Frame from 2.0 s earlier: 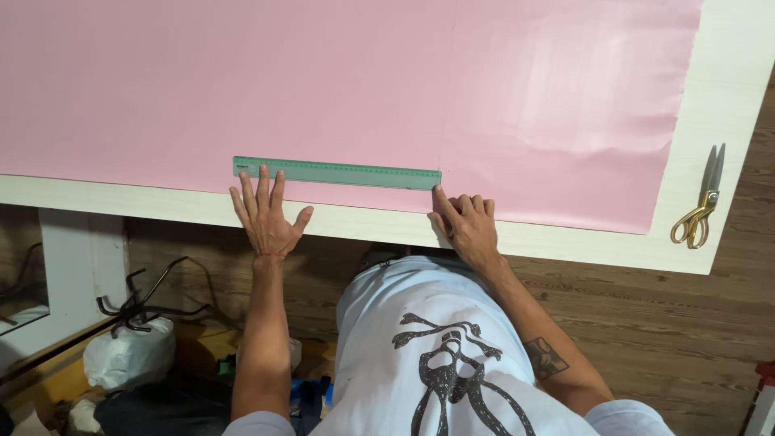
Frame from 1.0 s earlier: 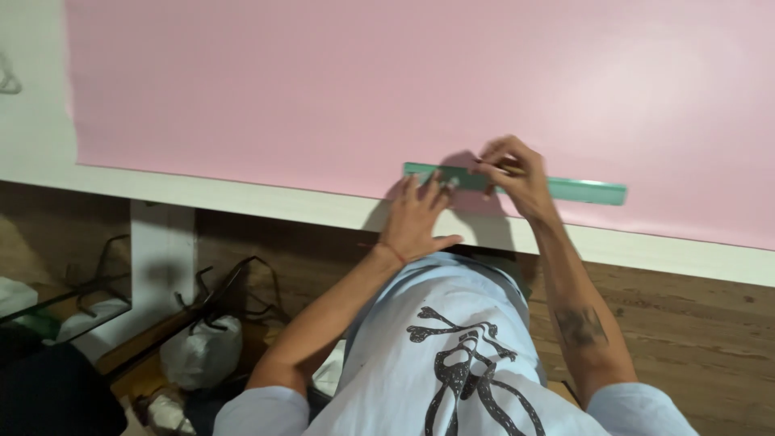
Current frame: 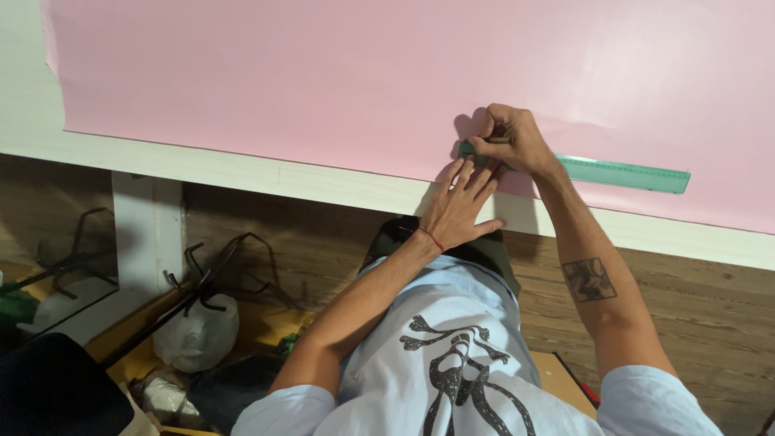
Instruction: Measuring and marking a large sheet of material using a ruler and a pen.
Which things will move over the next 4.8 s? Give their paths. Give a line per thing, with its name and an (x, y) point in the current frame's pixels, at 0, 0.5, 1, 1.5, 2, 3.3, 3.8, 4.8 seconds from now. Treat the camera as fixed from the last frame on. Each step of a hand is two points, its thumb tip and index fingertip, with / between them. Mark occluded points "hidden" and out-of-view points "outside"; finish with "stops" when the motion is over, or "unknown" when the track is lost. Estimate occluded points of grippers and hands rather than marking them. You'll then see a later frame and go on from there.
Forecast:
green plastic ruler: (574, 168) (576, 169) (572, 170) (573, 168) (575, 167) (574, 165) (573, 162) (585, 57)
dark pen: (495, 140) (522, 117) (541, 107) (549, 104) (545, 104) (493, 135) (515, 113) hidden
left hand: (504, 225)/(490, 178) (507, 225)/(500, 168) (507, 222)/(495, 163) (508, 222)/(495, 164) (509, 223)/(497, 163) (508, 220)/(493, 172) (508, 218)/(494, 164) (507, 115)/(504, 50)
right hand: (473, 140)/(494, 140) (494, 117)/(508, 121) (520, 97)/(539, 104) (529, 94)/(548, 99) (522, 96)/(536, 99) (473, 135)/(492, 132) (491, 120)/(503, 119) (673, 116)/(698, 86)

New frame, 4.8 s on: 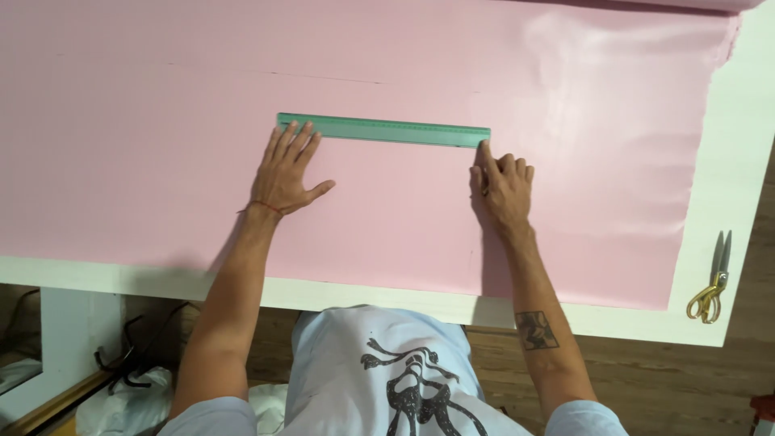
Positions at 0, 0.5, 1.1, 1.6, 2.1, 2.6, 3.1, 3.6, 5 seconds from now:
green plastic ruler: (384, 131) (382, 124) (390, 120) (392, 117) (429, 116) (426, 120) stops
dark pen: hidden hidden hidden hidden (343, 89) (345, 95) (349, 93) (355, 79) (380, 65)
left hand: (334, 184)/(316, 133) (332, 183)/(311, 127) (336, 179)/(316, 123) (341, 176)/(318, 120) (373, 182)/(353, 133) (374, 187)/(359, 135) (375, 187)/(362, 136) (376, 188)/(360, 128) (381, 183)/(360, 123)
right hand: (475, 168)/(485, 142) (475, 164)/(485, 136) (481, 162)/(493, 134) (494, 144)/(505, 119) (328, 95)/(336, 90) (332, 101)/(344, 96) (335, 98)/(346, 94) (341, 80)/(351, 80) (362, 60)/(375, 64)

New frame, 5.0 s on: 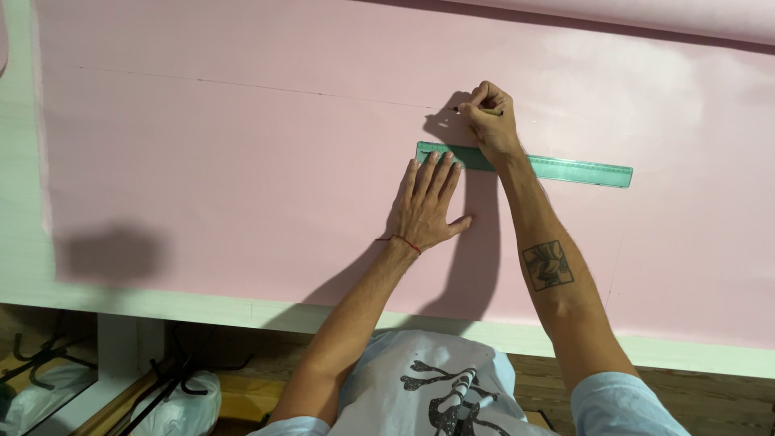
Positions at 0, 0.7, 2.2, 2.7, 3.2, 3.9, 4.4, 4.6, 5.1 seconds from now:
green plastic ruler: (524, 166) (526, 163) (526, 164) (529, 166) (513, 230) (514, 236) (492, 262) (498, 274) (499, 277)
dark pen: (481, 110) (478, 111) (452, 136) (457, 130) (598, 271) (551, 303) hidden hidden hidden
left hand: (471, 221)/(456, 163) (473, 220)/(457, 162) (472, 223)/(455, 173) (470, 224)/(456, 174) (466, 250)/(456, 213) (470, 248)/(466, 211) (467, 251)/(446, 213) (496, 262)/(480, 205) (500, 294)/(497, 222)
right hand: (461, 104)/(476, 109) (460, 107)/(477, 110) (433, 138)/(449, 137) (439, 132)/(451, 132) (599, 258)/(592, 249) (559, 299)/(563, 273) (543, 352)/(534, 335) (517, 384)/(508, 370) (572, 391)/(554, 370)

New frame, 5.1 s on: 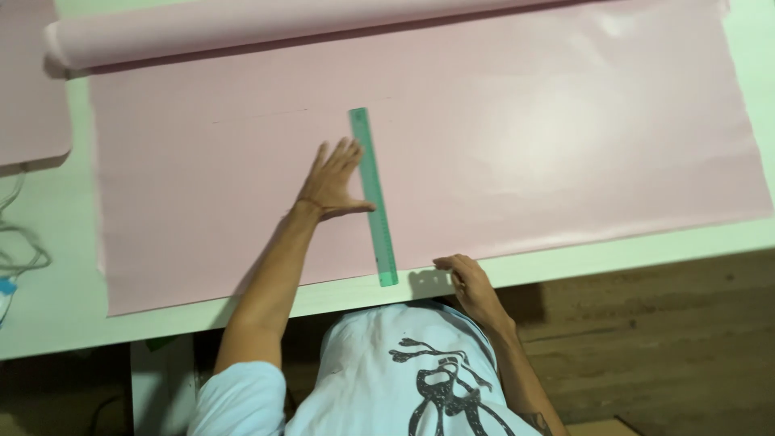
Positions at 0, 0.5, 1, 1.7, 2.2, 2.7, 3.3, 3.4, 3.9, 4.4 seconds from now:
dark pen: hidden hidden (489, 266) (538, 255) (535, 246) (482, 181) (396, 111) (396, 110) (412, 204) (489, 243)
right hand: (456, 282)/(434, 265) (450, 277)/(434, 266) (478, 251)/(464, 241) (559, 230)/(533, 229) (564, 223)/(534, 218) (484, 167)/(483, 177) (386, 107)/(393, 110) (385, 106)/(393, 110) (404, 202)/(416, 204) (481, 240)/(485, 236)

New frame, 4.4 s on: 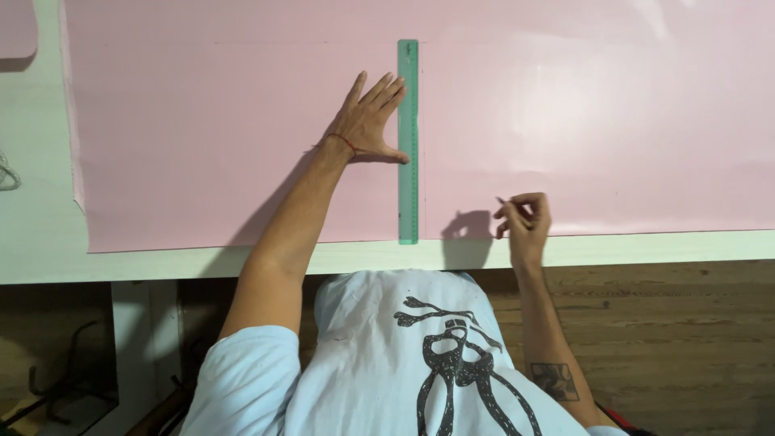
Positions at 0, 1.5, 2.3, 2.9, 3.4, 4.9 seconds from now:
green plastic ruler: (408, 142) (333, 69) (341, 59) (348, 56) (356, 70) (333, 53)
dark pen: (515, 210) hidden hidden hidden hidden (311, 34)
left hand: (410, 167)/(402, 87) (294, 119)/(272, 78) (299, 112)/(276, 64) (305, 109)/(282, 61) (310, 113)/(291, 75) (298, 114)/(273, 58)
right hand: (507, 205)/(513, 201) (430, 111)/(419, 82) (439, 104)/(429, 74) (443, 102)/(436, 72) (449, 112)/(440, 82) (301, 33)/(305, 27)

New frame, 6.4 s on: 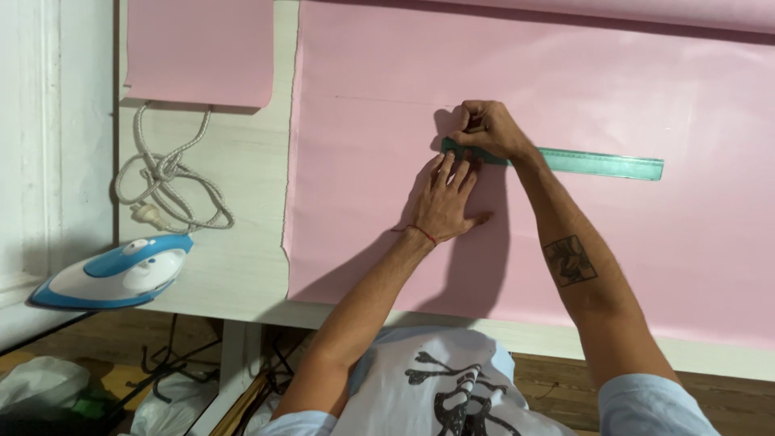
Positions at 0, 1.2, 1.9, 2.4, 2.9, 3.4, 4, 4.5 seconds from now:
green plastic ruler: (552, 160) (551, 162) (546, 164) (540, 161) (541, 163) (544, 160) (540, 156) (536, 158)
dark pen: (472, 130) (480, 119) (508, 94) (505, 93) (506, 99) (466, 133) (463, 131) (458, 132)
right hand: (454, 137)/(468, 133) (459, 122)/(473, 123) (495, 84)/(509, 96) (491, 84)/(505, 94) (489, 90)/(503, 99) (449, 142)/(461, 136) (443, 135)/(459, 133) (439, 139)/(455, 136)

